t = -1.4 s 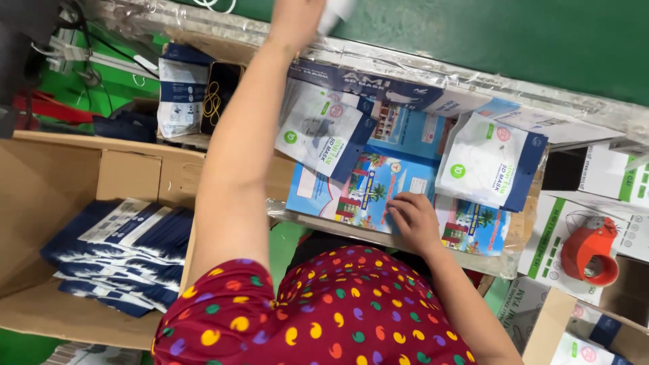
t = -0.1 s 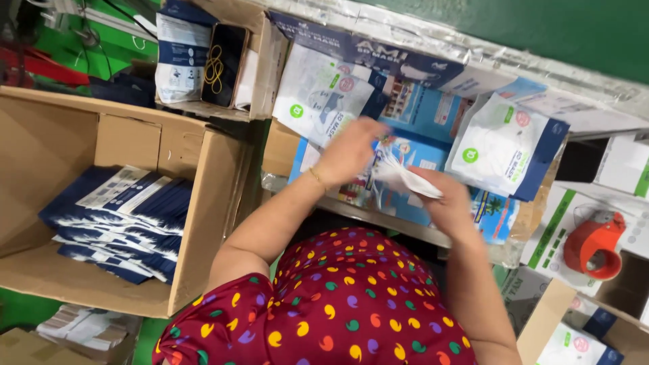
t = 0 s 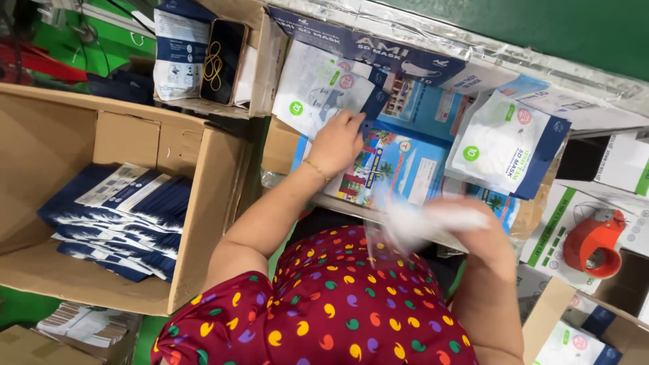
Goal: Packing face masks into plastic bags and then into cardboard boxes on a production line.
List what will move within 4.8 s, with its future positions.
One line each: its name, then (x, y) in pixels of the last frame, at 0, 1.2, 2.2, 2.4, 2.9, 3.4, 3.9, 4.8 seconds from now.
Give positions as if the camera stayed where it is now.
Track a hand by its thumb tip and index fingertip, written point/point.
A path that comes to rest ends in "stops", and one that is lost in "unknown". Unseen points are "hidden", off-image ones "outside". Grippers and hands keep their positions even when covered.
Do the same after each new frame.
bunch of white face masks: (426, 221) (430, 169) hidden hidden hidden hidden hidden hidden
white and navy mask bag: (327, 97) (382, 141) (407, 169) (419, 191) (531, 132) hidden hidden hidden
stack of filled mask bags: (507, 145) (507, 145) (507, 145) (507, 145) (522, 141) (508, 192) outside outside
small white cardboard box: (580, 328) (580, 328) (580, 328) (580, 328) (580, 328) (580, 328) (580, 328) (565, 354)
left hand: (359, 140)/(366, 116) (403, 175)/(393, 171) (410, 145)/(404, 137) (418, 181)/(420, 171) (480, 130)/(464, 86) (447, 187)/(461, 123) (529, 290)/(563, 274) (510, 298)/(519, 284)
right hand: (427, 205)/(420, 192) (420, 176)/(420, 170) (419, 192)/(424, 185) (423, 185)/(422, 176) (541, 146)/(553, 138) (470, 215)/(530, 193) (648, 364)/(631, 354) (545, 305)/(586, 301)

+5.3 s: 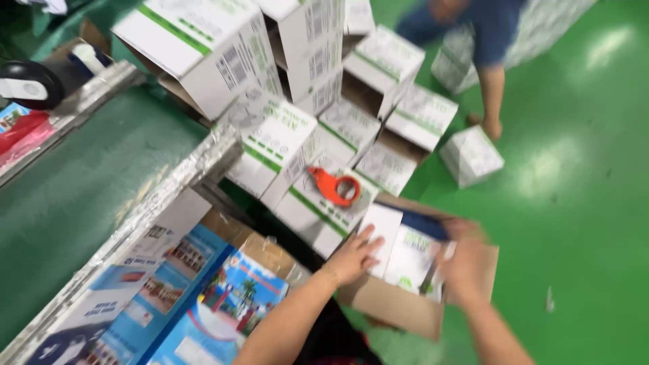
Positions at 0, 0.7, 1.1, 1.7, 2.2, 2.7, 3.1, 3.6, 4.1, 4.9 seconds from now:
small white cardboard box: (416, 262) (406, 248) (402, 241) (397, 244) (399, 246) (394, 246) (393, 236) (396, 250) stops
orange tape dispenser: (335, 187) (335, 187) (335, 187) (335, 187) (335, 187) (335, 187) (326, 170) (415, 239) (418, 243) (421, 250)
left hand: (375, 258)/(383, 237) (377, 261)/(380, 242) (378, 267)/(374, 236) (390, 280)/(401, 255) (389, 287)/(391, 244) (384, 283)/(384, 237) (378, 279)/(375, 238) (380, 286)/(387, 243) (381, 231)/(387, 238) (354, 232)/(336, 217)
right hand: (436, 246)/(450, 223) (407, 318)/(402, 272) (406, 263)/(414, 230) (381, 211)/(388, 210) (408, 230)/(415, 214) (370, 210)/(369, 193) (326, 190)/(322, 160) (429, 237)/(423, 229) (429, 243)/(423, 233) (430, 245)/(424, 238)

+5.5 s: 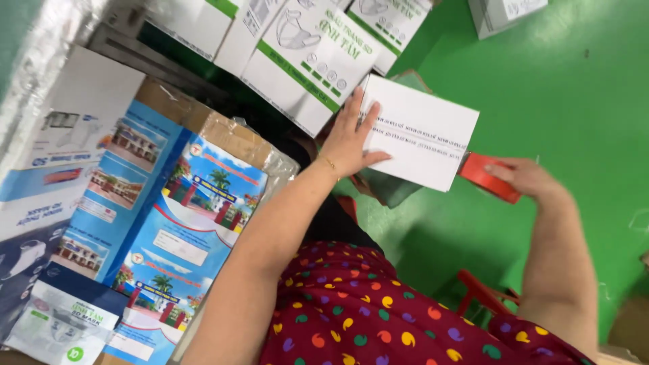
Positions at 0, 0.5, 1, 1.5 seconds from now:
orange tape dispenser: (489, 176) (477, 162) (326, 35) (336, 60)
left hand: (387, 157)/(375, 104) (388, 165)/(368, 107) (386, 167)/(363, 105) (393, 159)/(356, 101)
right hand: (491, 167)/(495, 163) (475, 158)/(492, 139) (334, 71)/(319, 37) (461, 152)/(483, 138)

